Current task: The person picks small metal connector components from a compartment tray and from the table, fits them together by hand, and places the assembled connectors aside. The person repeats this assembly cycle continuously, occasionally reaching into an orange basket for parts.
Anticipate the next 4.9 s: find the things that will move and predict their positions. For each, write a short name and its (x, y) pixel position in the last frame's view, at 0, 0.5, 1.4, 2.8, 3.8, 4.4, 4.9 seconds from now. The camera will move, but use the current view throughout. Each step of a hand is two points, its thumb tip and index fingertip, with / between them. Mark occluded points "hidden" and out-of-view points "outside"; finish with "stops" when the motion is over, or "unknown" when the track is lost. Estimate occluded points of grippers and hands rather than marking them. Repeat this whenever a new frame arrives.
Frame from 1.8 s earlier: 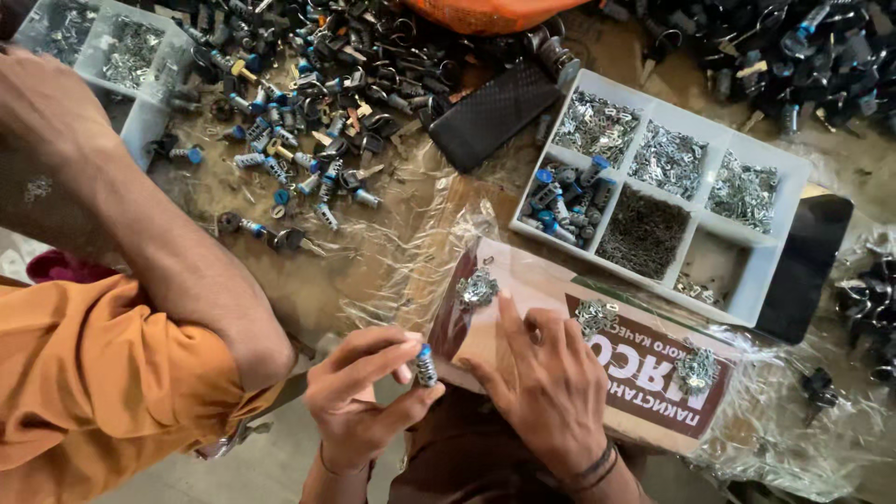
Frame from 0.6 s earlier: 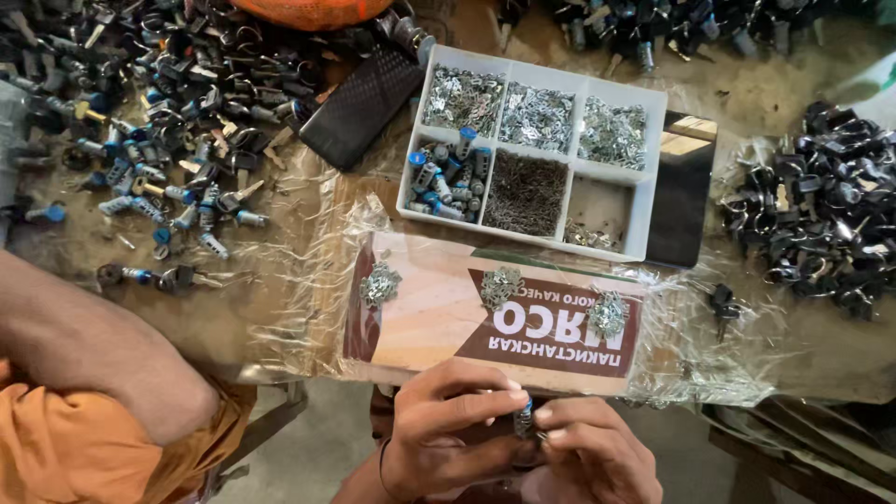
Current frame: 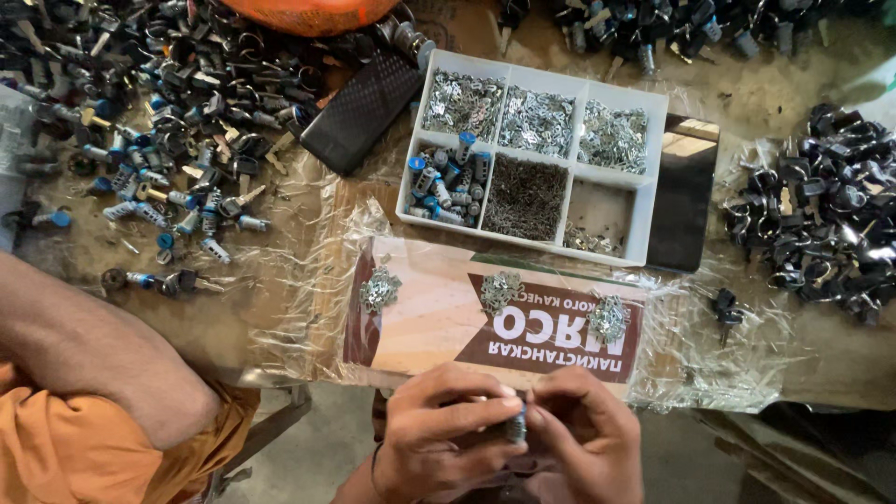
blue-capped lock cylinder: (517, 424) (483, 396) (525, 415) (553, 375) (540, 384) (527, 385) (446, 355)
pair of black-headed keys: (725, 309) (725, 309) (725, 309) (683, 358) (570, 379) (560, 384) (568, 364)
left hand: (515, 447)/(508, 403) (486, 419)/(475, 376) (521, 434)/(520, 391) (545, 386)/(554, 367) (533, 396)/(527, 368) (517, 399)/(516, 373) (447, 361)/(447, 343)
right hand: (522, 404)/(528, 380) (503, 395)/(517, 355) (535, 445)/(556, 427) (689, 359)/(698, 345) (565, 401)/(574, 380) (558, 394)/(572, 373) (561, 364)/(572, 351)

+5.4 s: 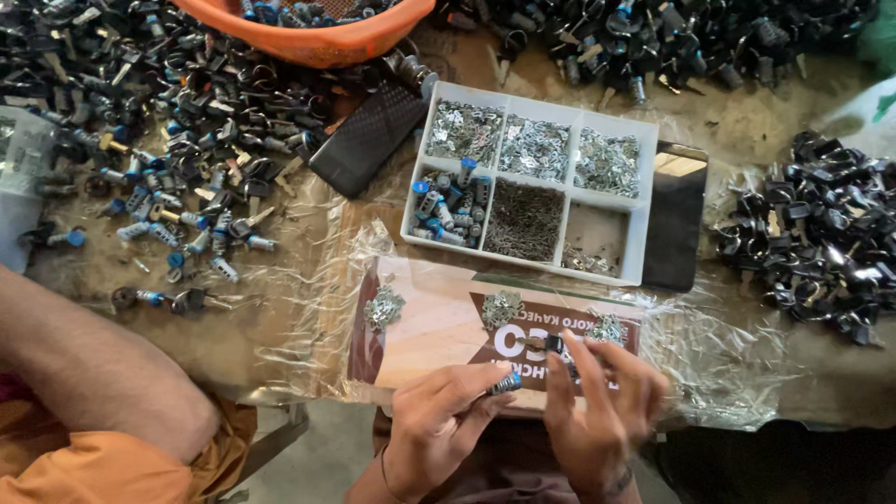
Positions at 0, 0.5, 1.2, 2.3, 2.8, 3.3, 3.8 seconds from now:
blue-capped lock cylinder: (504, 384) (518, 398) (444, 361) (465, 369) (486, 378) (522, 394) (533, 395)
left hand: (500, 396)/(500, 368) (510, 407)/(511, 371) (449, 367)/(428, 333) (454, 372)/(439, 346) (493, 382)/(487, 357) (520, 393)/(512, 374) (515, 424)/(524, 389)
right hand: (548, 363)/(565, 340) (522, 421)/(521, 408) (514, 369)/(523, 350) (478, 397)/(498, 349) (576, 375)/(590, 351) (536, 409)/(555, 400) (535, 416)/(551, 406)

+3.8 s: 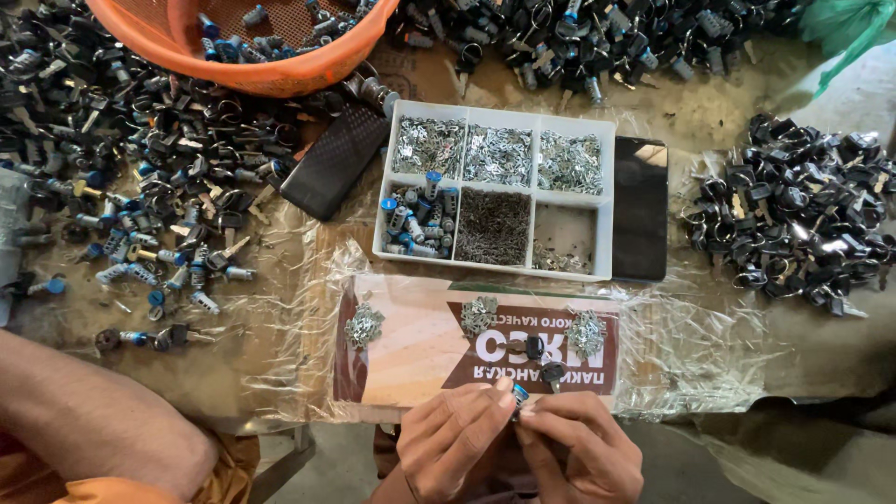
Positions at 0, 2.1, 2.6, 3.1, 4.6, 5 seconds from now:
left hand: (502, 428)/(507, 393) (366, 336)/(353, 317) outside outside (452, 411)/(436, 388) (453, 400)/(444, 388)

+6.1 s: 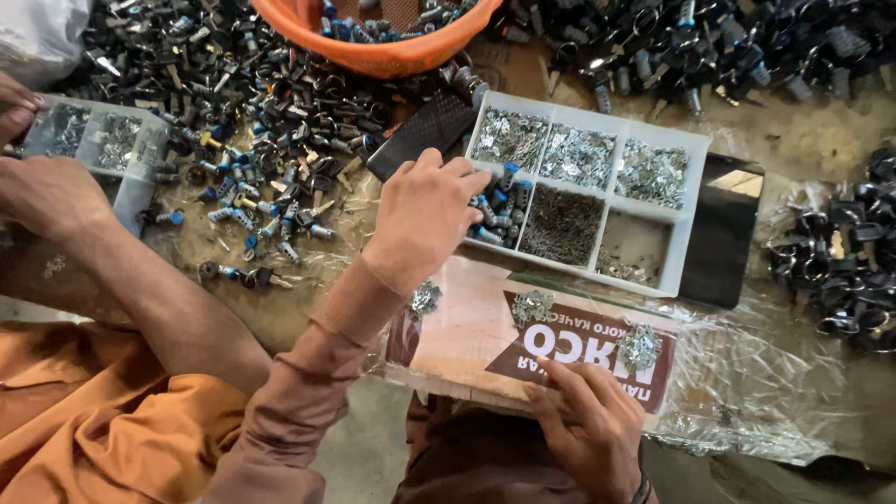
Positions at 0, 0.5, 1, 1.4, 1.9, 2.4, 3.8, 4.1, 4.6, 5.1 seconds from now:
blue-capped lock cylinder: hidden hidden hidden (573, 330) (558, 274) hidden (552, 243) stops
left hand: (474, 220)/(482, 193) (456, 210)/(467, 205) (487, 239)/(492, 237) (564, 347)/(564, 306) (553, 293)/(551, 254) (549, 264)/(552, 215) (555, 263)/(548, 215) (556, 260)/(551, 214) (558, 261)/(553, 218) (562, 260)/(559, 219)
right hand: (532, 384)/(545, 360) (546, 375)/(553, 349) (571, 338)/(594, 314) (573, 326)/(573, 304) (567, 308)/(566, 272) (581, 240)/(588, 215) (569, 248)/(572, 246) (570, 256)/(572, 254) (571, 265)/(569, 262) (571, 260)/(573, 252)

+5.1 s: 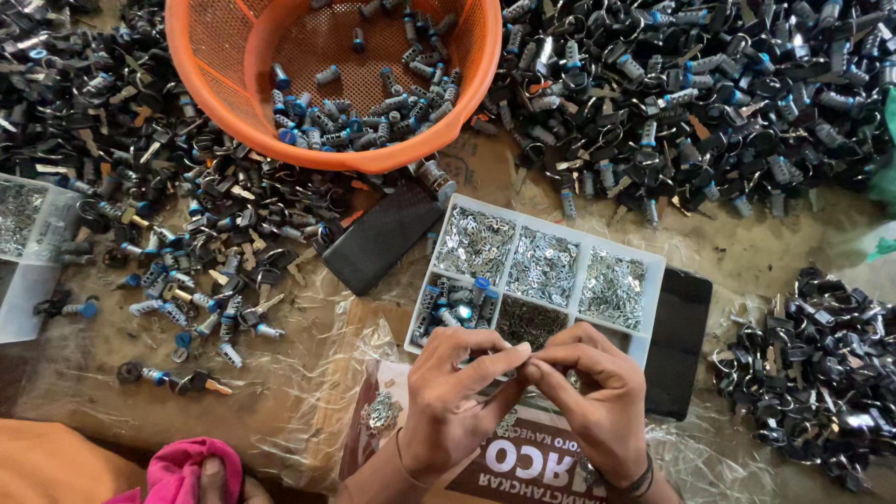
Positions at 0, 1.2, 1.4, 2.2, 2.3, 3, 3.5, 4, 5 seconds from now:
blue-capped lock cylinder: (519, 367) (515, 356) (514, 354) (519, 365) (520, 366) (518, 349) (513, 354) (521, 357) (521, 356)
left hand: (525, 379)/(525, 347) (517, 375)/(512, 332) (517, 374)/(509, 330) (526, 382)/(517, 342) (525, 381)/(519, 342) (513, 371)/(515, 328) (516, 368)/(513, 330) stops
right hand: (533, 367)/(536, 359) (531, 352)/(533, 342) (549, 345)/(553, 331) (544, 368)/(543, 367) (546, 369)/(543, 368) (548, 335)/(551, 321) (535, 354)/(537, 341) stops

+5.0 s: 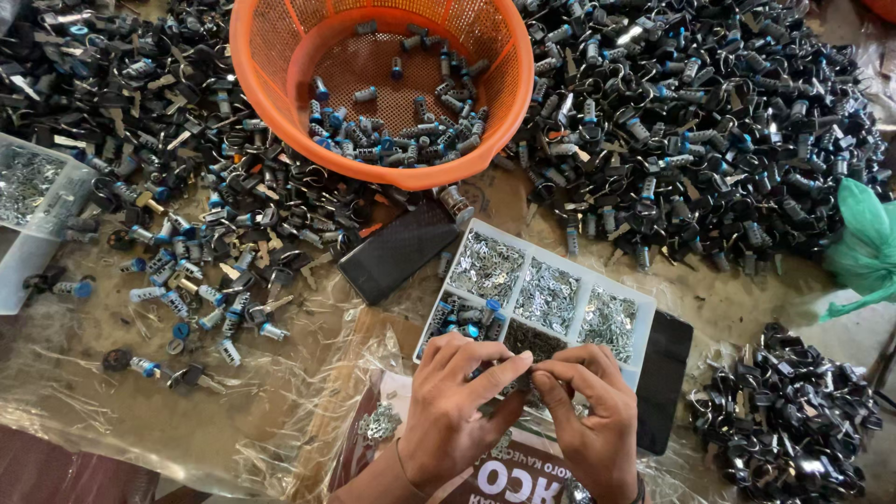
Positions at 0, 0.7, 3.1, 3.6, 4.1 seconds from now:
blue-capped lock cylinder: (524, 378) (522, 373) hidden (455, 355) (447, 374)
pair of black-headed keys: hidden hidden (725, 381) (770, 426) (674, 503)
right hand: (533, 375)/(537, 367) (523, 373)/(530, 363) (731, 370)/(740, 370) (771, 453)/(775, 440) (659, 491)/(673, 484)

